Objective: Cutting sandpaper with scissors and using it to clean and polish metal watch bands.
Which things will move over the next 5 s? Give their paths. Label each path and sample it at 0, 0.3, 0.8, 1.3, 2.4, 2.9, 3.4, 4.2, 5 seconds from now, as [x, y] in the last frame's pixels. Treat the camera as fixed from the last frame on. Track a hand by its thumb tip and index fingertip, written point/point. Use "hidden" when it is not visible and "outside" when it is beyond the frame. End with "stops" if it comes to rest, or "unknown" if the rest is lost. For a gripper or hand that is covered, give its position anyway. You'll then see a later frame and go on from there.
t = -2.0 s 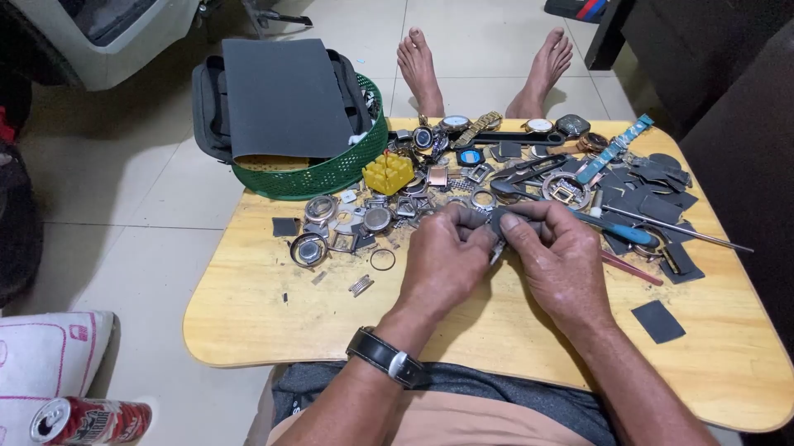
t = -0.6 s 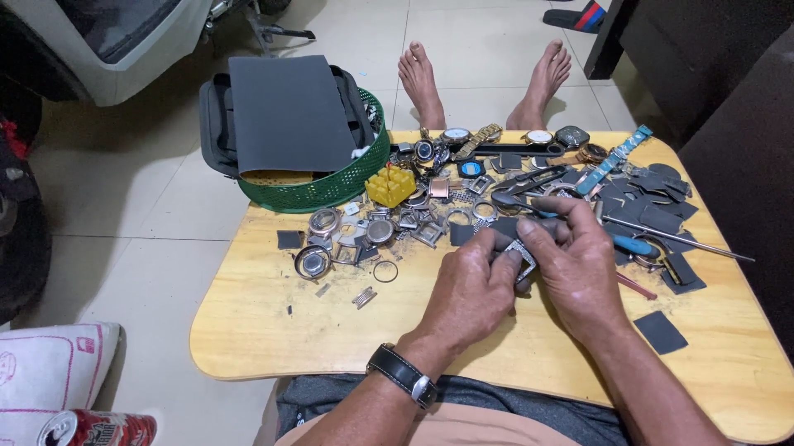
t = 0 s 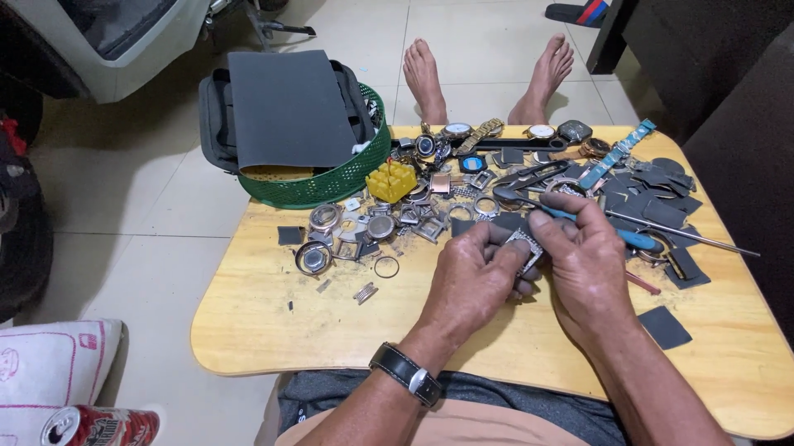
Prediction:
silver square watch case with metal link band: [525, 250] [523, 248] [513, 243] [515, 253] [508, 239] [520, 249] [512, 240] [496, 239] [498, 242]
small worn dark sandpaper piece: [546, 227] [546, 229] [508, 224] [507, 225] [526, 233] [508, 224] [527, 229] hidden hidden
teal-handled pliers: [615, 235] [615, 235] [615, 235] [615, 235] [615, 235] [615, 235] [615, 235] [573, 218] [601, 194]
small dark sandpaper square: [664, 327] [664, 327] [664, 327] [664, 327] [664, 327] [664, 327] [664, 327] [653, 329] [685, 347]
left hand: [522, 248]/[527, 247] [513, 248]/[522, 247] [500, 250]/[511, 241] [505, 263]/[517, 259] [495, 245]/[503, 235] [507, 251]/[518, 249] [505, 250]/[514, 246] [491, 237]/[494, 227] [494, 238]/[499, 232]
right hand: [533, 213]/[545, 191] [545, 214]/[551, 202] [528, 226]/[544, 204] [510, 234]/[527, 212] [513, 231]/[531, 202] [511, 229]/[532, 201] [524, 229]/[541, 200] [565, 239]/[589, 219] [615, 216]/[633, 243]

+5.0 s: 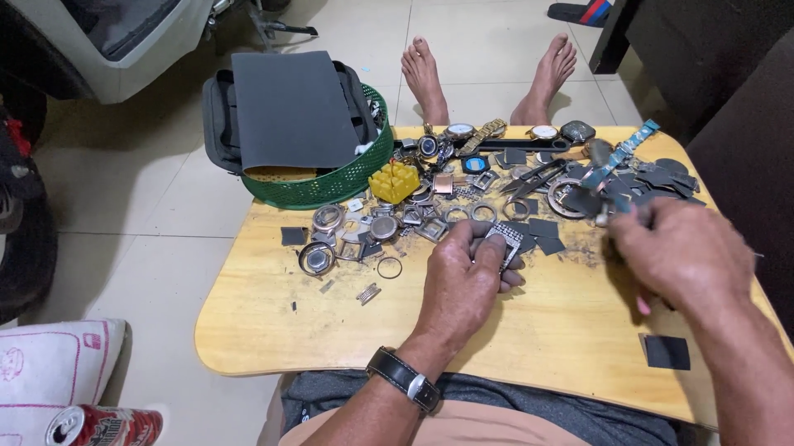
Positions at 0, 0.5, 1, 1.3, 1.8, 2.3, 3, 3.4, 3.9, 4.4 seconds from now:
silver square watch case with metal link band: [504, 245] [509, 247] [496, 243] [490, 244] [492, 245] [479, 250] stops
large dark gray sandpaper sheet: [292, 110] [292, 110] [292, 110] [292, 110] [292, 110] [292, 110] [290, 111] [257, 83] [330, 70] [507, 110]
small black scissors: [536, 177] [536, 177] [536, 177] [536, 177] [536, 177] [522, 183] [548, 200] [549, 191] [544, 196] [565, 210]
teal-handled pliers: [608, 198] [613, 195] [637, 220] stops
pink tweezers: [641, 299] [638, 272] [634, 243] [632, 223] [642, 214] [643, 240] stops
left hand: [498, 240]/[503, 235] [509, 252]/[511, 235] [485, 244]/[488, 239] [487, 241]/[478, 220] [487, 242]/[478, 229] [461, 222]/[460, 206] [253, 149]/[202, 134] [224, 117]/[200, 113] [279, 115]/[259, 114] [428, 164]/[414, 154]
right hand: [620, 219]/[638, 246] [621, 224]/[629, 198] [635, 227]/[637, 223] [634, 237]/[663, 224] [640, 218]/[672, 216] [538, 191]/[528, 174] [541, 215]/[547, 202] [532, 194]/[539, 183] [526, 196]/[525, 200] [523, 191]/[526, 201]

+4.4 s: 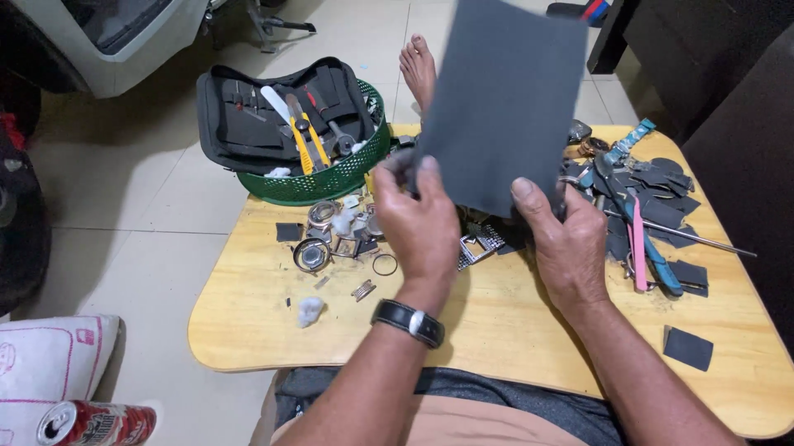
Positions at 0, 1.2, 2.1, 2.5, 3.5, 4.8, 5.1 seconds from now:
large dark gray sandpaper sheet: [502, 109] [510, 123] [511, 122] [522, 121] [473, 114] [497, 115] [491, 103]
small black scissors: [558, 208] [576, 206] [577, 209] [572, 217] [558, 242] [555, 231] [557, 228]
white cotton wad: [309, 311] hidden [343, 141] [344, 158] hidden hidden hidden
left hand: [424, 162]/[411, 152] [347, 228]/[349, 225] [340, 147]/[339, 142] [447, 120]/[407, 133] [470, 182]/[461, 181] [508, 187]/[493, 187] [493, 185]/[480, 185]
right hand: [519, 189]/[523, 199] [525, 199]/[539, 184] [527, 200]/[542, 188] [545, 192]/[553, 197] [559, 200]/[528, 214] [556, 205]/[536, 205] [555, 209]/[542, 205]

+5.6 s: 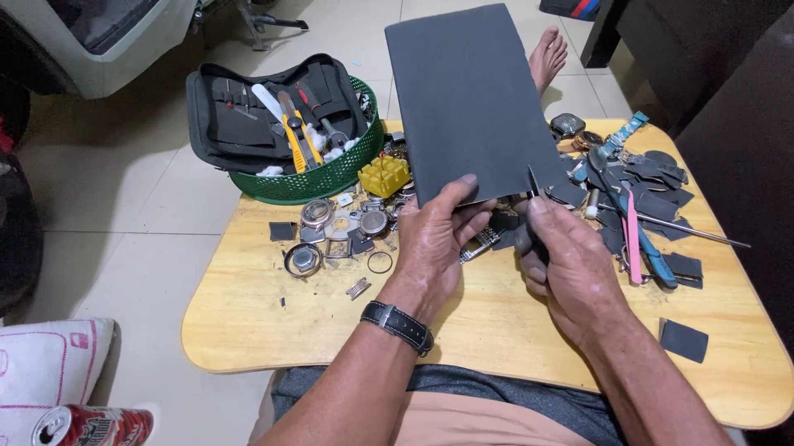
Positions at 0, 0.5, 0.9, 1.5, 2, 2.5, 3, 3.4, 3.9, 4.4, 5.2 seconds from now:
large dark gray sandpaper sheet: [471, 107] [473, 101] [466, 100] [463, 102] [464, 98] [466, 102] [480, 103] [483, 102] [487, 108] [488, 101] [502, 105]
small black scissors: [536, 217] [528, 223] [519, 220] [520, 215] [518, 217] [520, 217] [525, 216] [526, 210] [529, 211] [529, 210] [535, 186]
left hand: [473, 181]/[459, 181] [481, 184]/[471, 180] [473, 186]/[465, 181] [468, 182]/[460, 178] [467, 184]/[460, 178] [468, 188]/[460, 180] [475, 193]/[469, 186] [478, 196]/[471, 187] [484, 192]/[467, 181] [484, 192]/[466, 182] [487, 198]/[469, 186]
right hand: [540, 202]/[519, 208] [530, 198]/[511, 205] [515, 210]/[505, 211] [514, 201]/[503, 201] [514, 209]/[503, 213] [512, 210]/[506, 224] [519, 206]/[511, 220] [522, 204]/[514, 218] [523, 203]/[514, 218] [521, 206]/[515, 218] [523, 213]/[525, 214]

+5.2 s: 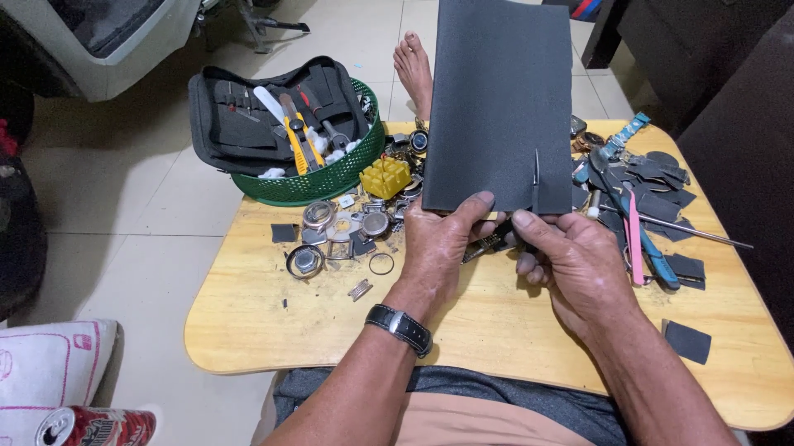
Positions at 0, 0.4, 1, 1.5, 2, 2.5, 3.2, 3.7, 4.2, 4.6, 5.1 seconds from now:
large dark gray sandpaper sheet: [502, 108] [505, 108] [516, 108] [524, 115] [527, 115] [537, 120] [546, 125] [549, 127] [548, 122] [543, 129] [547, 132]
small black scissors: [536, 188] [537, 186] [545, 177] [549, 186] [553, 182] [559, 184] [566, 180] [571, 175] [567, 173] [565, 181] [567, 182]
left hand: [488, 200]/[469, 189] [490, 201]/[472, 190] [494, 205]/[473, 195] [497, 210]/[478, 199] [500, 211]/[481, 204] [505, 215]/[485, 211] [495, 223]/[487, 216] [496, 223]/[487, 216] [494, 223]/[486, 214] [493, 226]/[487, 222] [496, 228]/[487, 221]
right hand: [524, 216]/[526, 217] [520, 220]/[524, 216] [522, 223]/[526, 215] [523, 222]/[531, 214] [529, 223]/[538, 214] [534, 216]/[543, 211] [540, 215]/[545, 201] [555, 206]/[549, 205] [547, 205]/[546, 199] [551, 210]/[545, 204] [549, 213]/[546, 200]

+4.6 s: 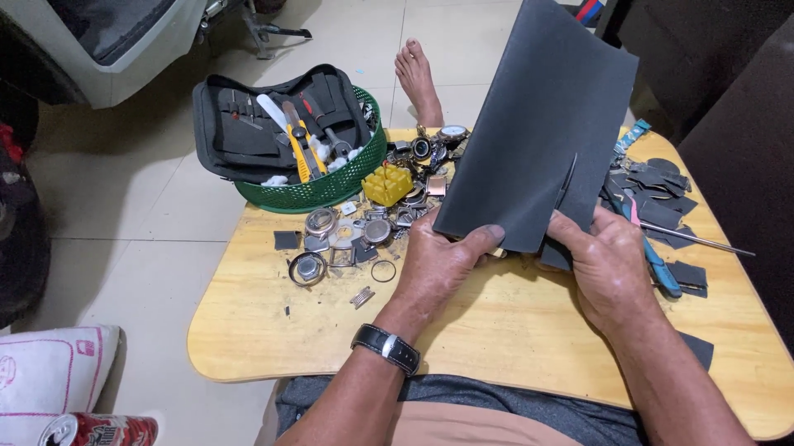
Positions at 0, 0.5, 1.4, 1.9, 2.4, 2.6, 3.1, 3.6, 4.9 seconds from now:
large dark gray sandpaper sheet: [542, 139] [546, 142] [551, 148] [556, 153] [557, 159] [557, 159] [560, 164] [556, 168] [552, 178]
small black scissors: [564, 190] [567, 191] [574, 185] [583, 182] [588, 179] [587, 178] [594, 176] [591, 177] [598, 173]
left hand: [493, 235]/[488, 230] [496, 237]/[487, 230] [493, 239]/[483, 230] [492, 242]/[485, 231] [489, 246]/[483, 238] [488, 248]/[483, 238] [484, 250]/[481, 237] [482, 251]/[479, 238] [471, 255]/[470, 244]
right hand: [551, 218]/[545, 212] [549, 222]/[546, 209] [561, 216]/[555, 207] [567, 215]/[562, 202] [568, 207]/[568, 198] [570, 205]/[569, 198] [576, 205]/[574, 198] [573, 202]/[572, 195] [582, 195]/[586, 193]

